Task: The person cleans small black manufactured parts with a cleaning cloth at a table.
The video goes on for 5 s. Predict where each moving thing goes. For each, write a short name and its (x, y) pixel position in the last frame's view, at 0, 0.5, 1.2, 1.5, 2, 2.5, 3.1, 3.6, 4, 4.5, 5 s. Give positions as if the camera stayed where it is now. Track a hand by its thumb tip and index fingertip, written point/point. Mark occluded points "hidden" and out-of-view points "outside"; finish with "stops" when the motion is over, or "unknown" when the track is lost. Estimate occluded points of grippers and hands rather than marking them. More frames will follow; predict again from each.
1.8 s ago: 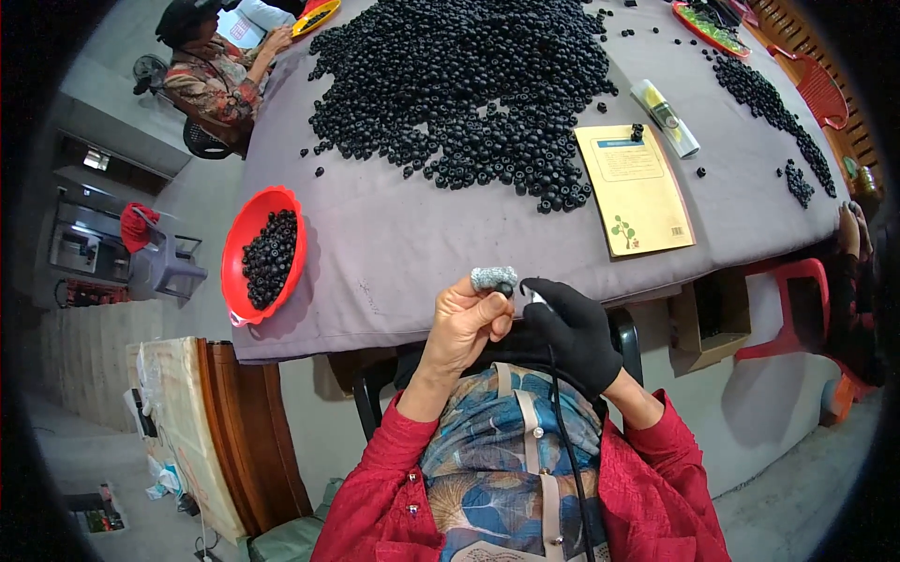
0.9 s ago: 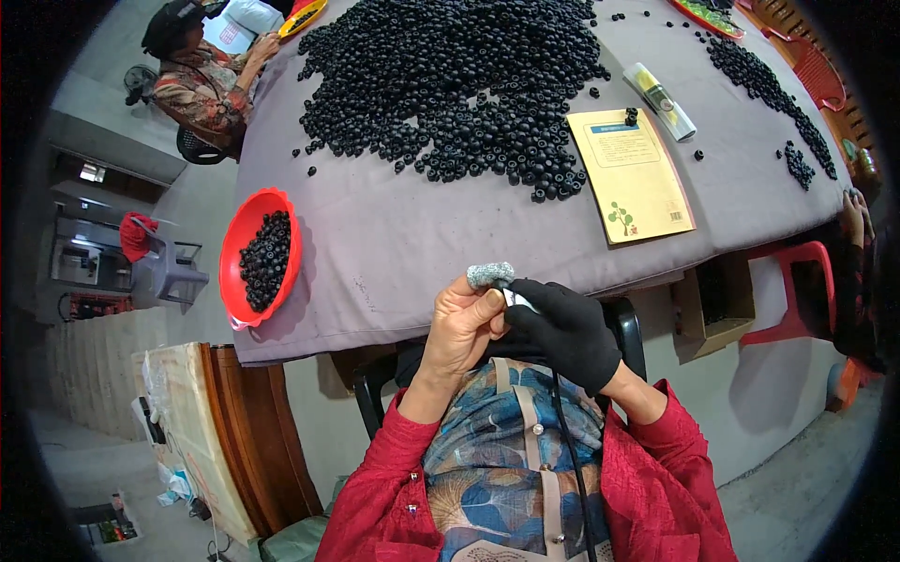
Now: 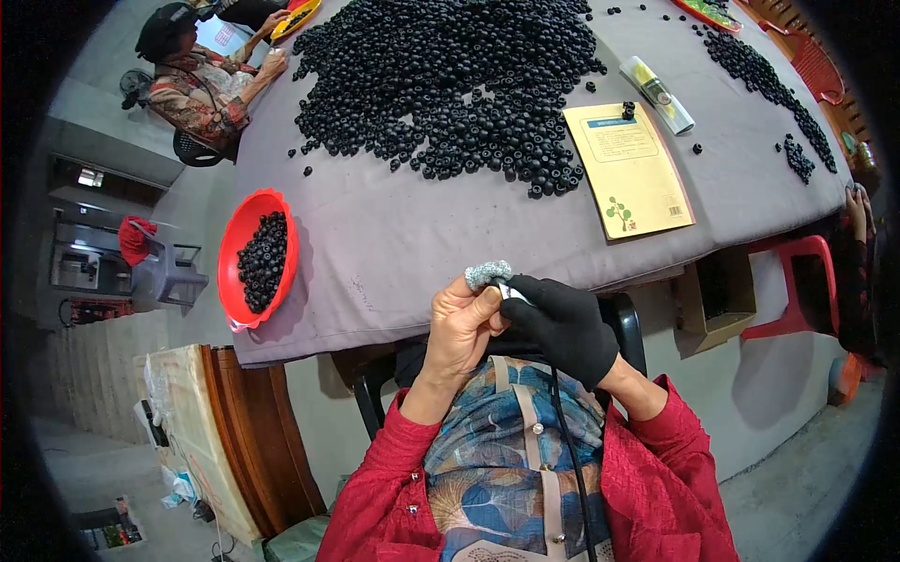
small metal trimming blade: (512, 294) (510, 289) (510, 283) (511, 280) (524, 277) (538, 274) (534, 275) (546, 272) stops
small round black plastic part: (496, 284) (494, 282) (496, 282) (494, 276) (491, 278) (520, 292) (512, 286) (501, 278) (498, 278) (509, 283) (509, 279)
left hand: (494, 288)/(503, 270) (496, 285)/(503, 269) (499, 286)/(505, 270) (490, 279)/(499, 267) (482, 285)/(499, 272) (520, 292)/(530, 286) (507, 290)/(515, 283) (493, 281)/(505, 282) (488, 282)/(502, 273) (500, 289)/(511, 275) (500, 284)/(512, 279)
right hand: (512, 311)/(506, 281) (510, 305)/(503, 283) (510, 303)/(504, 283) (513, 298)/(509, 278) (528, 288)/(520, 267) (510, 324)/(511, 281) (514, 301)/(508, 270) (532, 279)/(519, 266) stops

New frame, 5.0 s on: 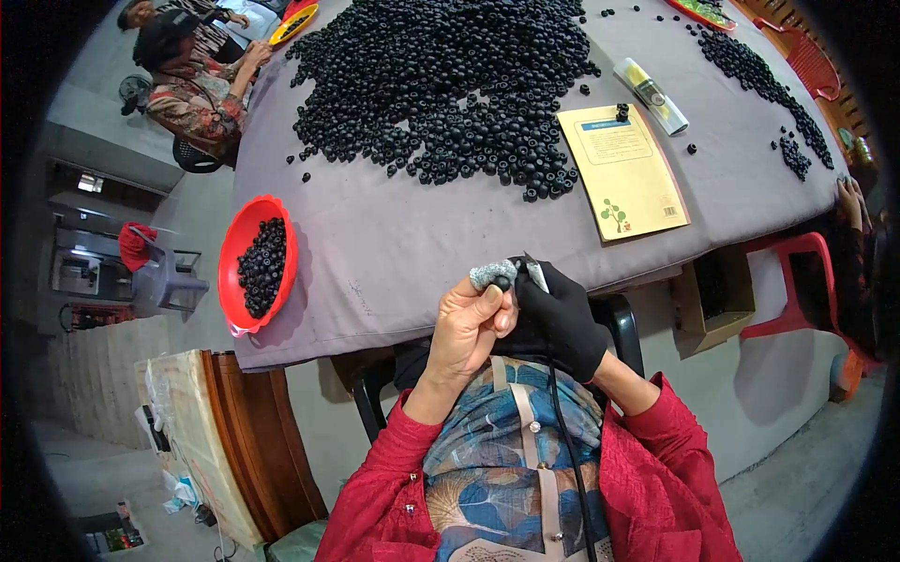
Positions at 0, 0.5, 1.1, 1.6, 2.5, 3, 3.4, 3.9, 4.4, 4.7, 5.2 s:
small metal trimming blade: (536, 275) (532, 268) (521, 270) (539, 266) (525, 269) (500, 305) stops
small round black plastic part: (502, 284) (358, 266) hidden hidden hidden hidden hidden hidden hidden hidden hidden
small round black plastic part: hidden hidden hidden (530, 196) (496, 267) (484, 290) stops
left hand: (493, 288)/(505, 283) (356, 270)/(357, 257) (409, 241)/(406, 229) (541, 203)/(528, 191) (499, 275)/(501, 258) (485, 296)/(488, 274) (484, 301)/(487, 279) stops
right hand: (523, 283)/(512, 270) (528, 282)/(519, 270) (517, 283)/(510, 272) (531, 280)/(526, 263) (524, 289)/(518, 264) (503, 323)/(498, 289) (503, 326)/(496, 291) (502, 328)/(497, 293) (504, 324)/(496, 298) (502, 322)/(494, 300) (501, 316)/(495, 305)

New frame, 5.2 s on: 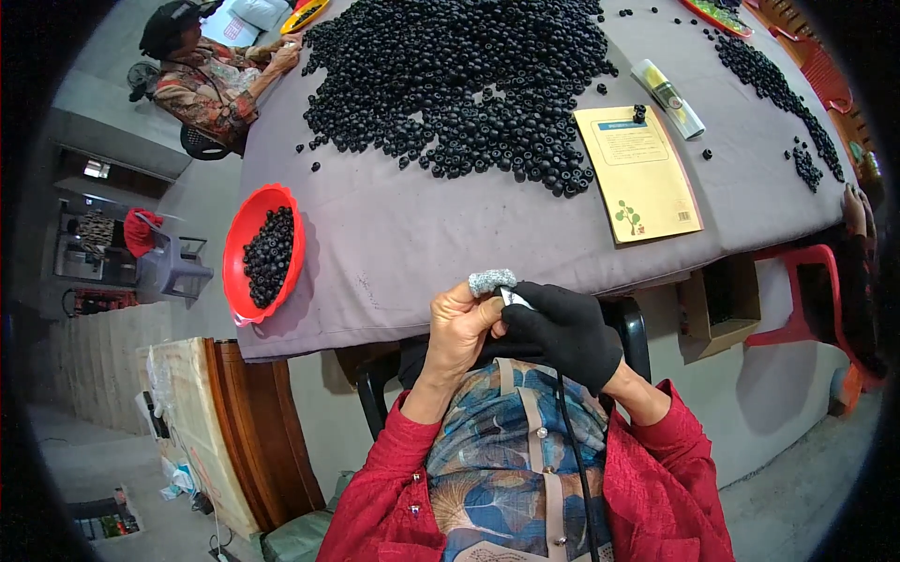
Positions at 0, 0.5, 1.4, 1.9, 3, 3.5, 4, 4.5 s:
small metal trimming blade: (512, 299) (515, 291) (526, 286) (516, 292) (529, 274) (529, 274) (529, 274) (551, 266)
small round black plastic part: (498, 292) (500, 285) (453, 270) hidden hidden hidden hidden hidden
small round black plastic part: hidden hidden hidden hidden hidden hidden (496, 216) (531, 266)
left hand: (503, 298)/(508, 278) (505, 291)/(510, 271) (450, 277)/(453, 262) (255, 252)/(246, 245) (525, 181)/(523, 167) (514, 190)/(513, 182) (507, 220)/(491, 212) (526, 266)/(536, 267)
right hand: (515, 314)/(508, 302) (517, 307)/(513, 297) (526, 304)/(524, 281) (517, 305)/(518, 285) (532, 294)/(528, 272) (530, 290)/(528, 271) (531, 288)/(528, 269) (540, 282)/(545, 250)

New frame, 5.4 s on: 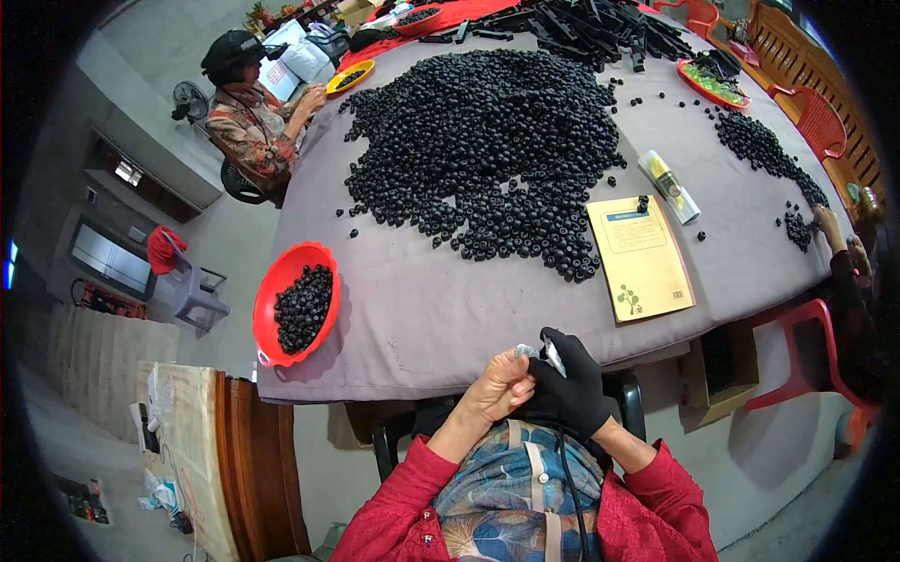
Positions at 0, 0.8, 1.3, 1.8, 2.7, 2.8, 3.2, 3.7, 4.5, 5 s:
small metal trimming blade: (553, 355) (531, 369) (540, 364) (530, 369) (527, 370) stops
left hand: (519, 354)/(526, 358) (525, 369)/(530, 366) (510, 355)/(516, 343) (518, 362)/(523, 345) (517, 363)/(524, 350) (516, 364)/(523, 350) (517, 366)/(524, 352) (519, 365)/(525, 353) (512, 360)/(519, 344) (513, 361)/(520, 345)
right hand: (532, 368)/(546, 334) (522, 396)/(530, 350) (543, 377)/(541, 352) (531, 386)/(529, 358) (532, 387)/(528, 358) (532, 388)/(526, 358) (530, 388)/(526, 361) (529, 381)/(524, 369) (527, 385)/(523, 357) (529, 378)/(527, 354)

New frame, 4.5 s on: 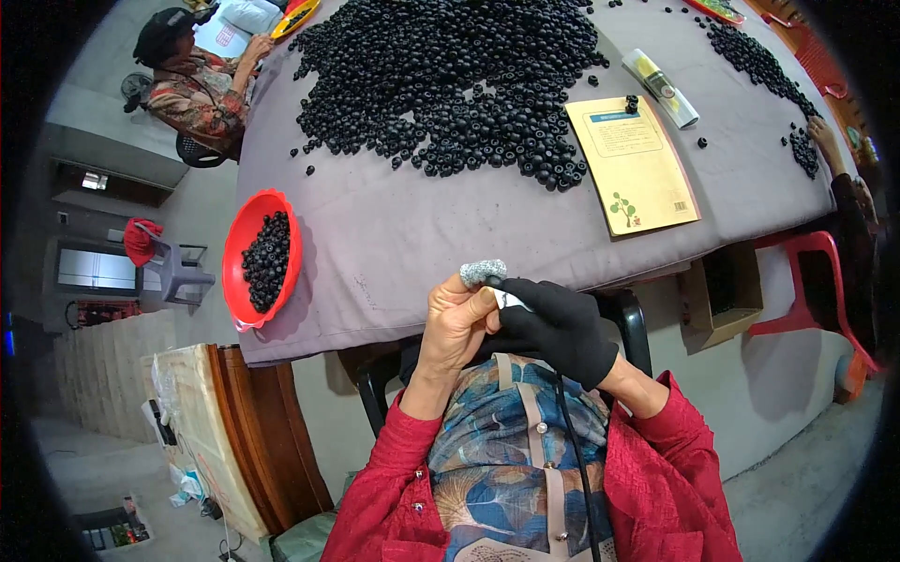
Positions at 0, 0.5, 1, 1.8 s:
small metal trimming blade: (506, 299) (507, 292) (507, 286) (537, 272)
small round black plastic part: (491, 282) (491, 284) (276, 270) hidden
left hand: (491, 288)/(498, 269) (493, 290)/(500, 270) (274, 272)/(268, 261) (560, 208)/(556, 198)
right hand: (512, 318)/(504, 284) (514, 309)/(508, 280) (512, 302)/(510, 281) (542, 290)/(535, 263)

